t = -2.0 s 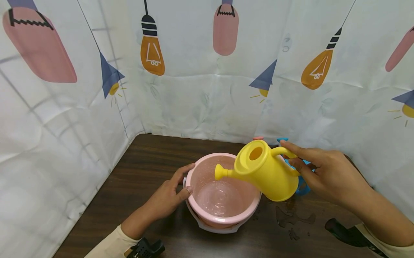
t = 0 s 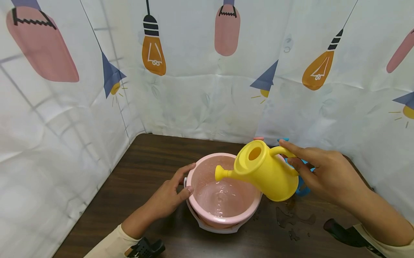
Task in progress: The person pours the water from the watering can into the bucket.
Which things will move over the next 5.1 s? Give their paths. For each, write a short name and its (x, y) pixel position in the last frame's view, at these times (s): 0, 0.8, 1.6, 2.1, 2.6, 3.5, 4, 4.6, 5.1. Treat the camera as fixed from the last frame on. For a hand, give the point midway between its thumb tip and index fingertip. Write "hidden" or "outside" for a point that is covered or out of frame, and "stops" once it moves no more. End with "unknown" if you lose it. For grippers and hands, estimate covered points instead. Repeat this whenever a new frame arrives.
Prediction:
right hand: (281, 154) (279, 153) (278, 152) (278, 153) (278, 153) (274, 152) (269, 152) (268, 153) (263, 152)

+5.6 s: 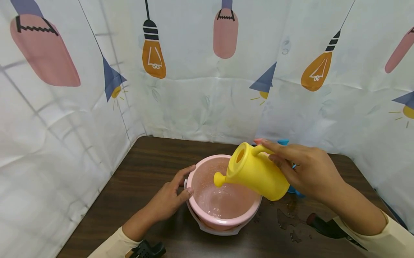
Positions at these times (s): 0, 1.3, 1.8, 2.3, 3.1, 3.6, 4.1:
yellow watering can: (258, 173) (251, 174) (248, 174) (244, 175) (241, 179) stops
right hand: (259, 153) (247, 154) (241, 153) (235, 154) (226, 156) (223, 158) (224, 159)

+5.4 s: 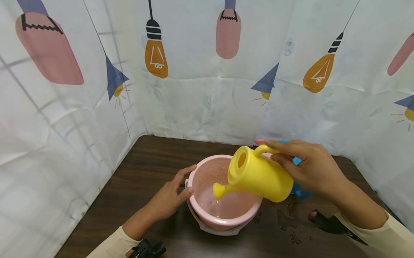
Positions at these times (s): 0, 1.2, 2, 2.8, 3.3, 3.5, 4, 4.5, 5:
yellow watering can: (261, 175) (282, 183) (302, 181) (326, 171) (337, 170) (340, 169) (347, 169) (351, 169) (351, 169)
right hand: (263, 154) (308, 177) (329, 187) (352, 183) (362, 185) (366, 186) (373, 186) (375, 187) (373, 189)

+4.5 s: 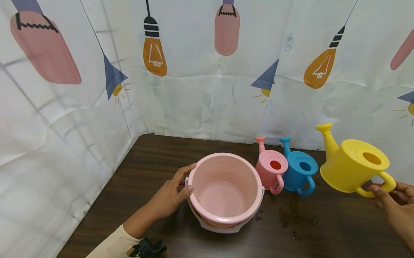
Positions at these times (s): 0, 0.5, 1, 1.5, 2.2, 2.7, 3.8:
yellow watering can: (353, 166) (353, 167) (344, 170) (339, 173) (336, 174) (332, 175) (329, 177)
right hand: (377, 184) (375, 186) (363, 190) (354, 191) (348, 193) (344, 192) (338, 194)

